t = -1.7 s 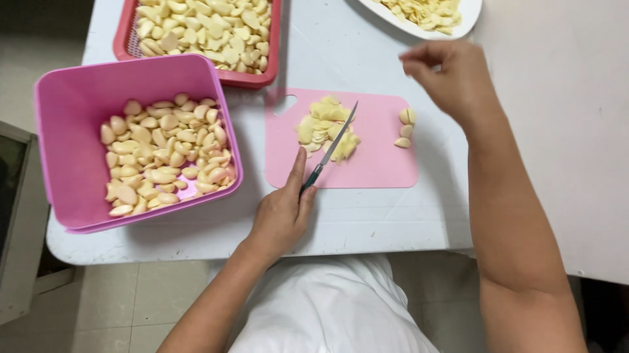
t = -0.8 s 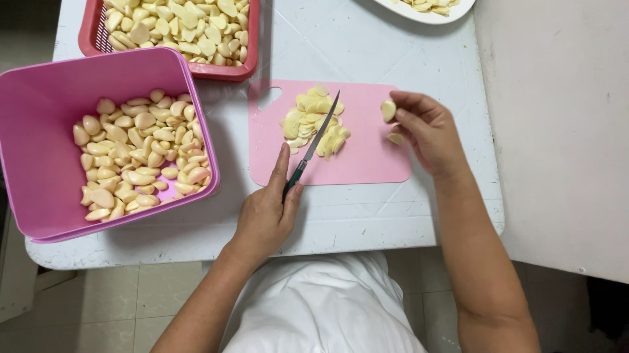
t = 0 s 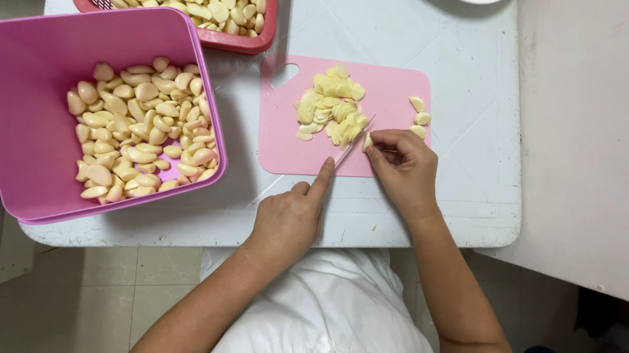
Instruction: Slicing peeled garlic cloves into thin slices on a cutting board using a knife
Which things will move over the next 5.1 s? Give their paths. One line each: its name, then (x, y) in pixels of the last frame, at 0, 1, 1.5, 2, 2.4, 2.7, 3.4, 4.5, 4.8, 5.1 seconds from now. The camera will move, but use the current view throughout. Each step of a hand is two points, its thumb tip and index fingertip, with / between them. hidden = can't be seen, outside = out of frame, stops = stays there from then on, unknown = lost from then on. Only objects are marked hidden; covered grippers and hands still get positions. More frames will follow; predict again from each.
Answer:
small knife with dark handle: (341, 159) (344, 168) (348, 163) (354, 156) (345, 168) (348, 163) (349, 164) (345, 163) (348, 163) (344, 167)
left hand: (312, 202)/(329, 160) (313, 212)/(334, 172) (318, 209)/(338, 168) (323, 202)/(343, 160) (312, 216)/(334, 174) (312, 207)/(336, 166) (315, 213)/(338, 170) (316, 204)/(334, 163) (314, 209)/(337, 166) (304, 222)/(333, 172)

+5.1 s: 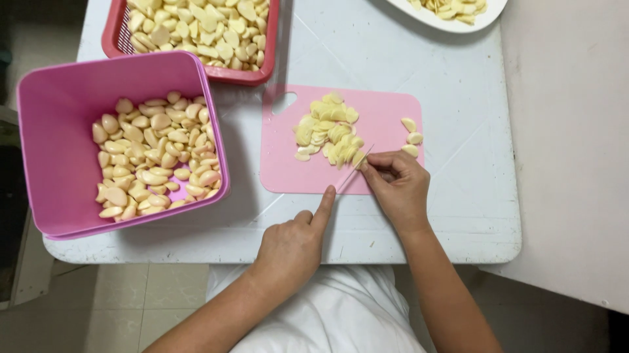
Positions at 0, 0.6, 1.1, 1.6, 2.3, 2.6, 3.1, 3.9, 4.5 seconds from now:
small knife with dark handle: (340, 185) (343, 186) (346, 183) (351, 175) (340, 183) (343, 183) (342, 186) (352, 174) (352, 174)
left hand: (303, 239)/(330, 190) (305, 243)/(333, 191) (314, 231)/(335, 188) (322, 221)/(339, 181) (312, 225)/(329, 184) (311, 229)/(333, 187) (311, 231)/(332, 190) (323, 219)/(340, 180) (325, 217)/(343, 177)

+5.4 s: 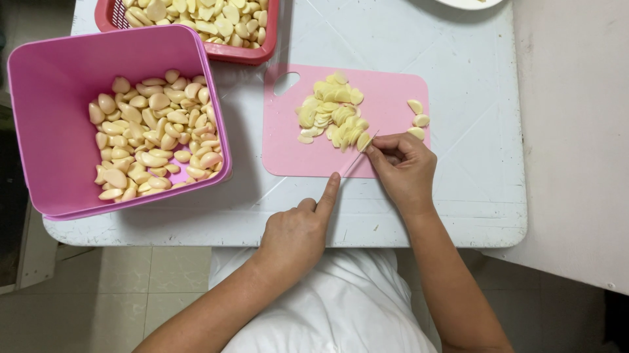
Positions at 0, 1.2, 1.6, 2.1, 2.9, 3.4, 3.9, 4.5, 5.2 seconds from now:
small knife with dark handle: (345, 172) (361, 149) (342, 170) (345, 172) (352, 163) (360, 154) (345, 167) (349, 168) (355, 160)
left hand: (311, 220)/(334, 176) (335, 193)/(350, 153) (312, 212)/(330, 171) (311, 218)/(333, 174) (320, 210)/(341, 169) (330, 196)/(349, 156) (312, 214)/(333, 171) (315, 214)/(337, 171) (324, 206)/(342, 164)

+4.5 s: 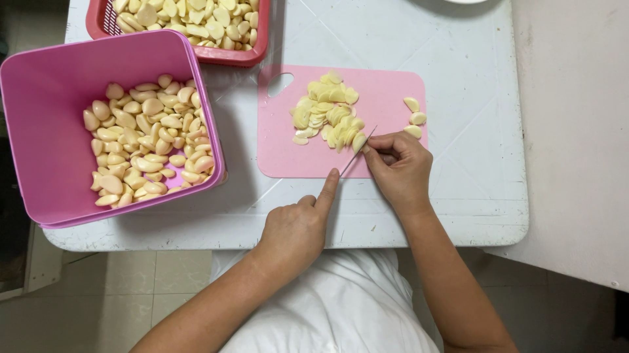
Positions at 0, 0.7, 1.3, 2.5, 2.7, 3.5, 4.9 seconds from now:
small knife with dark handle: (344, 169) (351, 161) (340, 171) (348, 166) (350, 162) (342, 157) (331, 165)
left hand: (311, 215)/(333, 172) (320, 207)/(338, 165) (309, 216)/(328, 174) (320, 213)/(336, 169) (322, 209)/(338, 166) (310, 197)/(331, 158) (310, 195)/(320, 163)
right hand: (367, 150)/(371, 142) (366, 149)/(371, 143) (366, 149)/(371, 143) (367, 149)/(371, 143) (367, 148)/(371, 143) (359, 151)/(369, 142) (415, 109)/(420, 89)

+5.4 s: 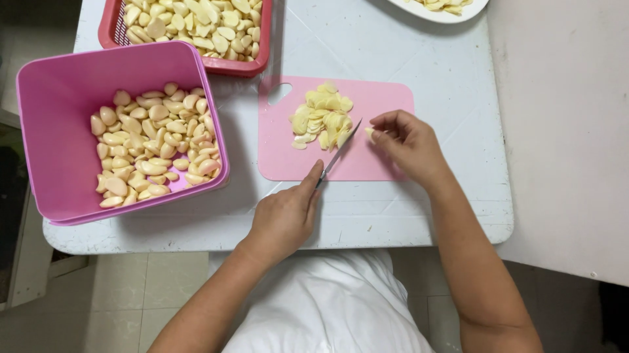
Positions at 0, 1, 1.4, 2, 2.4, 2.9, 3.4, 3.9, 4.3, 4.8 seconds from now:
small knife with dark handle: (329, 166) (338, 168) (340, 169) (342, 167) (349, 158) (338, 167) (339, 170) (344, 164) (345, 163) (341, 169)
peeled garlic clove: (371, 133) (355, 148) stops
left hand: (313, 195)/(321, 163) (318, 206)/(328, 171) (315, 214)/(330, 174) (315, 211)/(331, 170) (321, 200)/(338, 160) (312, 207)/(326, 168) (310, 214)/(329, 173) (317, 208)/(332, 168) (319, 205)/(335, 166) (312, 214)/(329, 173)
right hand: (374, 135)/(374, 123) (357, 154)/(362, 143) stops

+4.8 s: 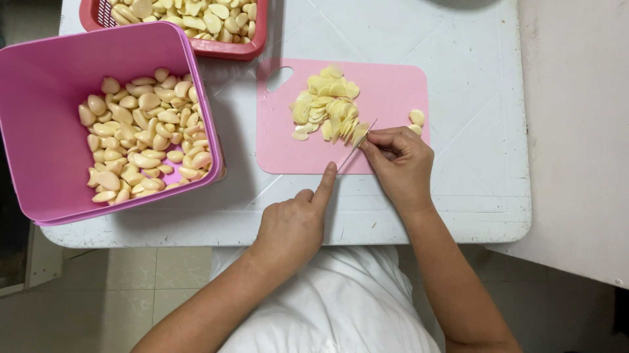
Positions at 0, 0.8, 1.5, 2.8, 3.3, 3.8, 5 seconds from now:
small knife with dark handle: (343, 162) (346, 159) (340, 163) (350, 154) (354, 149) (343, 163) (352, 152)
left hand: (312, 209)/(331, 166) (314, 206)/(334, 164) (309, 205)/(327, 163) (318, 200)/(338, 158) (324, 193)/(343, 151) (312, 208)/(328, 166) (320, 195)/(338, 156)

